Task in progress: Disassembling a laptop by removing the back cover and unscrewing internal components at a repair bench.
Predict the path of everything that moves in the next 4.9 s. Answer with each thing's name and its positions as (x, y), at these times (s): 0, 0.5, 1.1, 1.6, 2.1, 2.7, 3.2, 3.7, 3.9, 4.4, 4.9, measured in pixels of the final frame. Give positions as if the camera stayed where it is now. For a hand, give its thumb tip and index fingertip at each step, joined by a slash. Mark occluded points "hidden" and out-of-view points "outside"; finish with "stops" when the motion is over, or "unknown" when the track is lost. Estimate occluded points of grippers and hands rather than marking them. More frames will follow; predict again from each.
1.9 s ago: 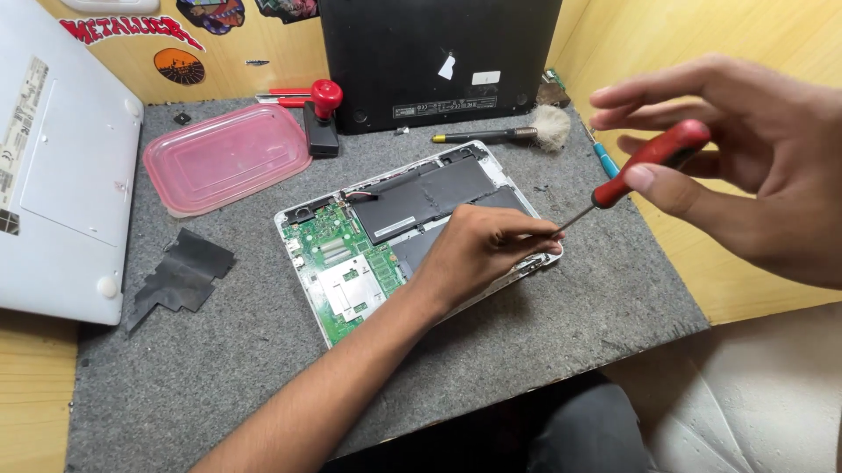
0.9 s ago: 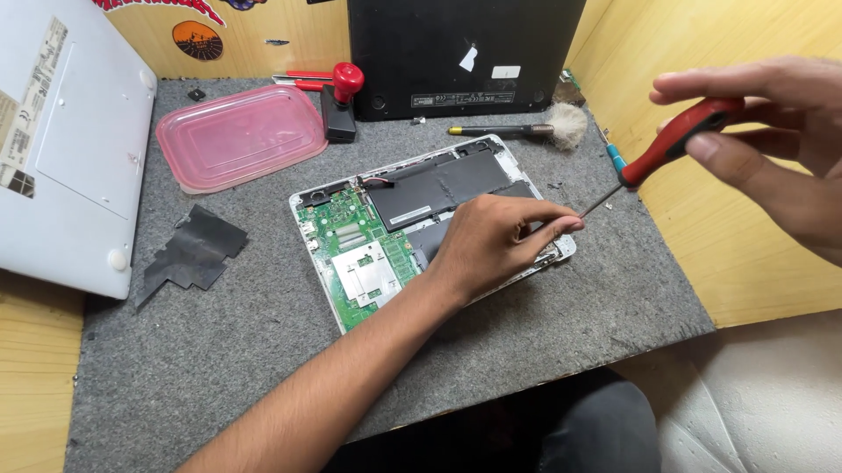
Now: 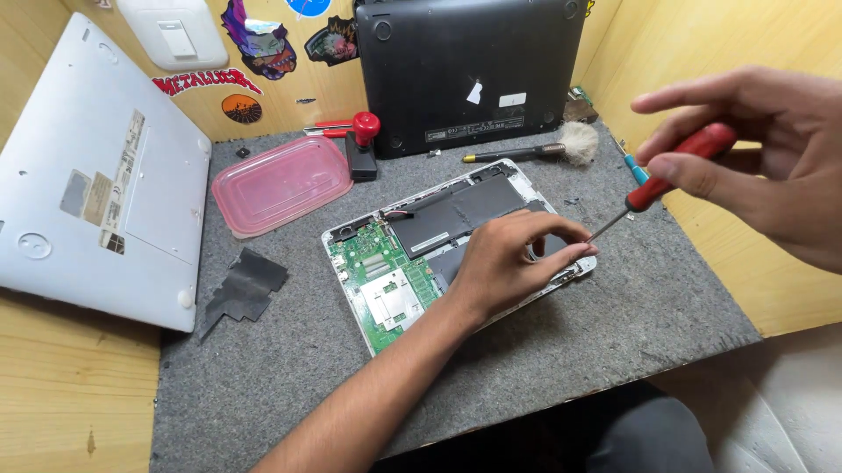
red-handled long screwdriver: (651, 189) (636, 187) (687, 160) (666, 181) (654, 180) (641, 192) (645, 182) (645, 184) (644, 183) (641, 195) (651, 192)
left hand: (593, 254)/(589, 247) (594, 255)/(597, 241) (564, 213)/(574, 221) (580, 256)/(584, 251) (573, 252)/(579, 250) (574, 254)/(575, 253) (572, 252)/(574, 253) (571, 252)/(574, 253) (573, 254)/(580, 250) (585, 267)/(576, 254) (583, 261)/(589, 252)
right hand: (653, 167)/(642, 105) (652, 165)/(634, 145) (720, 120)/(724, 73) (678, 159)/(686, 103) (664, 153)/(664, 104) (659, 193)/(661, 137) (657, 158)/(662, 99) (657, 165)/(660, 105) (665, 154)/(647, 112) (670, 174)/(630, 128) (683, 184)/(645, 120)

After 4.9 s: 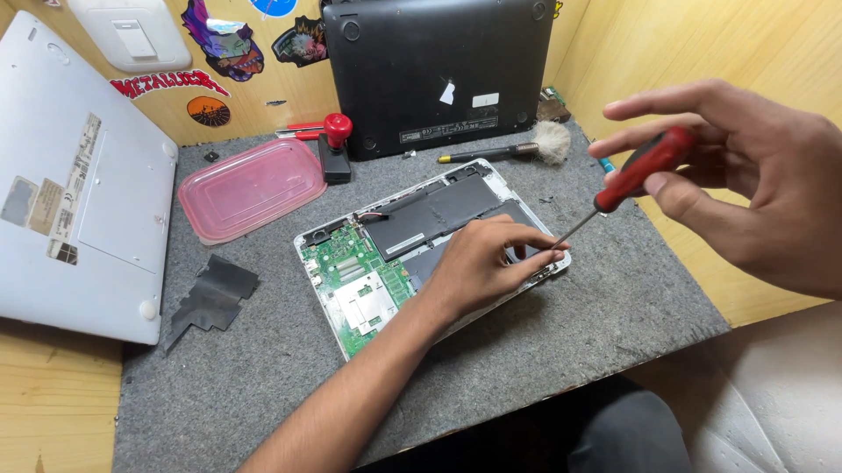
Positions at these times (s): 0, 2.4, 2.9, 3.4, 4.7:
red-handled long screwdriver: (620, 188) hidden (661, 202) (642, 208) (608, 222)
opened white laptop with exposed motherboard and battery: (426, 255) (426, 255) (450, 258) (455, 279) (432, 336)
left hand: (559, 259)/(564, 249) (211, 384)/(213, 370) (525, 312)/(496, 250) (537, 332)/(504, 261) (561, 411)/(500, 349)

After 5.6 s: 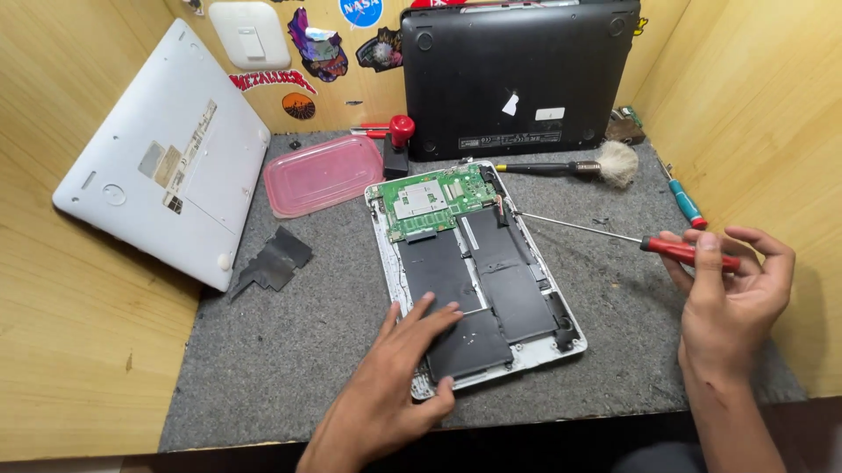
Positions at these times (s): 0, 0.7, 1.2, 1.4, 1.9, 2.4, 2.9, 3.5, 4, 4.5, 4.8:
red-handled long screwdriver: (654, 244) (643, 257) (684, 232) (683, 278) (650, 312) (654, 310) (664, 310) (657, 313) (657, 311) (599, 277) (617, 308)
left hand: (448, 381)/(460, 314) (443, 369)/(445, 307) (480, 384)/(448, 305) (475, 375)/(448, 306) (475, 375)/(448, 305) (475, 376)/(416, 286) (478, 374)/(423, 307) stops
right hand: (710, 234)/(734, 233) (650, 278)/(654, 255) (739, 202)/(724, 207) (731, 234)/(718, 238) (693, 280)/(689, 273) (695, 271)/(694, 268) (717, 270)/(710, 270) (705, 274)/(702, 269) (701, 269)/(700, 266) (570, 255)/(595, 262) (630, 267)/(624, 308)

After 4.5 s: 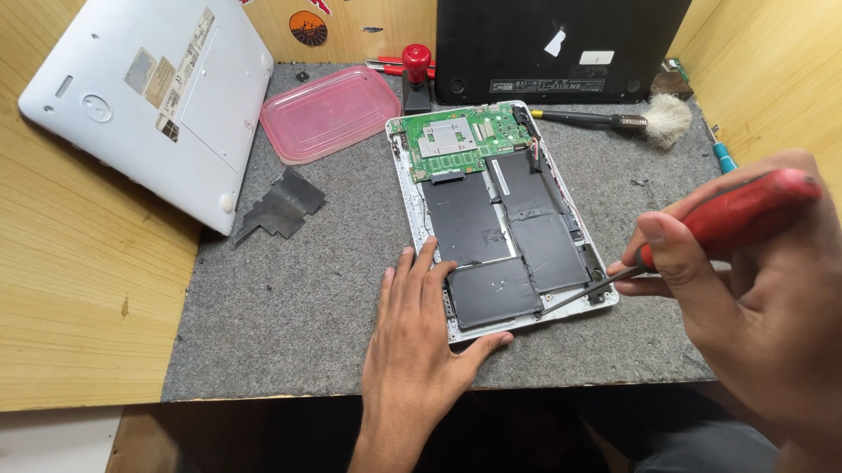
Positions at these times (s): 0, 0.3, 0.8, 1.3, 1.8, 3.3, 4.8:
red-handled long screwdriver: (684, 240) (693, 277) (697, 289) (690, 286) (694, 281) (639, 281) (660, 267)
left hand: (510, 338)/(450, 263) (509, 337)/(449, 263) (509, 336)/(451, 262) (508, 336)/(452, 264) (509, 337)/(451, 263) (570, 317)/(596, 298) (621, 336)/(593, 310)
right hand: (652, 214)/(678, 223) (721, 230)/(698, 277) (731, 242)/(722, 269) (716, 249)/(712, 267) (726, 234)/(712, 271) (674, 238)/(655, 202) (675, 257)/(665, 189)

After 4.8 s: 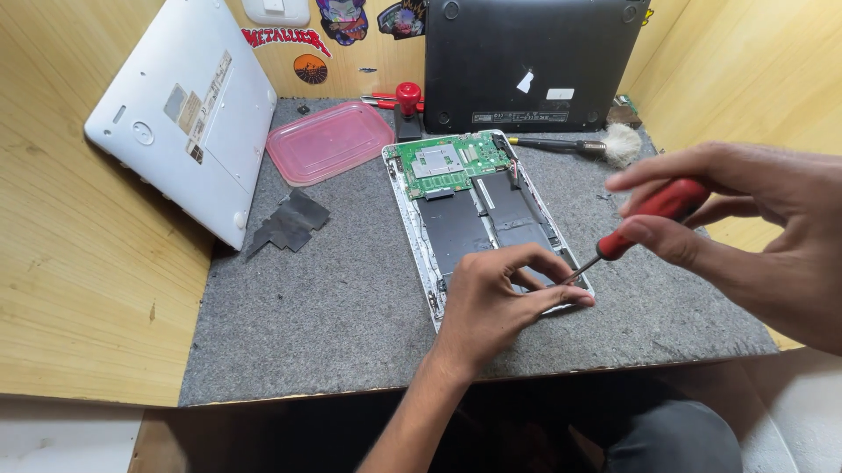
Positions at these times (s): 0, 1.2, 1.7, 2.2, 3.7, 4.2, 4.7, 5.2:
red-handled long screwdriver: (618, 242) (610, 226) (625, 233) (615, 219) (654, 194) (646, 207) (619, 198) (624, 206)
left hand: (595, 306)/(571, 288) (587, 299)/(548, 288) (580, 304)/(570, 276) (574, 290)/(577, 272) (273, 295)/(273, 278) (269, 300)/(270, 284) (273, 302)/(273, 287) (277, 305)/(283, 290)
right hand: (629, 232)/(617, 183) (625, 236)/(644, 165) (669, 223)/(603, 185) (655, 218)/(607, 134) (689, 207)/(681, 200) (684, 203)/(692, 209) (651, 200)/(661, 200) (659, 200)/(670, 209)

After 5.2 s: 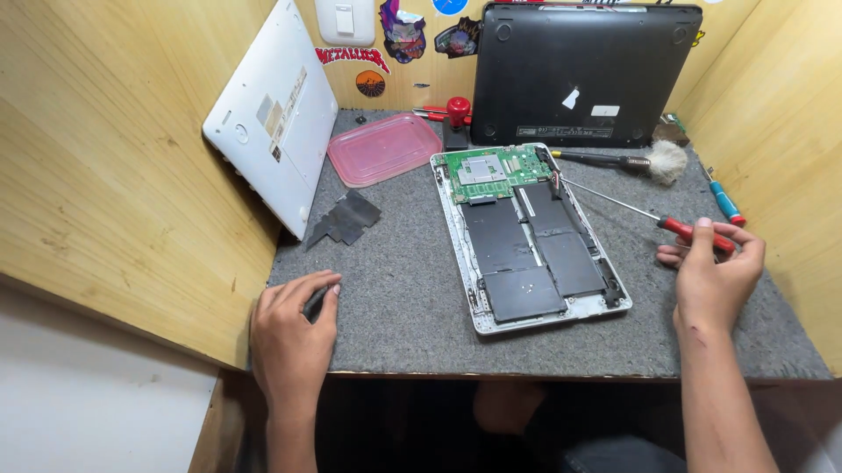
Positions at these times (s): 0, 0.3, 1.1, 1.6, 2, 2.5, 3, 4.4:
red-handled long screwdriver: (668, 223) (656, 217) (748, 245) (758, 243) (712, 236) (690, 223) (702, 241) (697, 259)
opened white laptop with exposed motherboard and battery: (522, 234) (522, 234) (526, 223) (500, 244) (500, 244) (500, 244) (498, 268) (499, 273)
left hand: (332, 291)/(339, 279) (333, 292)/(340, 278) (604, 325)/(575, 247) (534, 358)/(531, 282) (534, 354)/(529, 281) (531, 358)/(529, 283) (540, 395)/(535, 309) (543, 391)/(536, 312)
right hand: (705, 219)/(717, 229) (696, 214)/(706, 222) (815, 243)/(808, 240) outside/(803, 212) (783, 206)/(773, 199) (736, 191)/(739, 185) (747, 213)/(740, 209) (747, 236)/(745, 223)

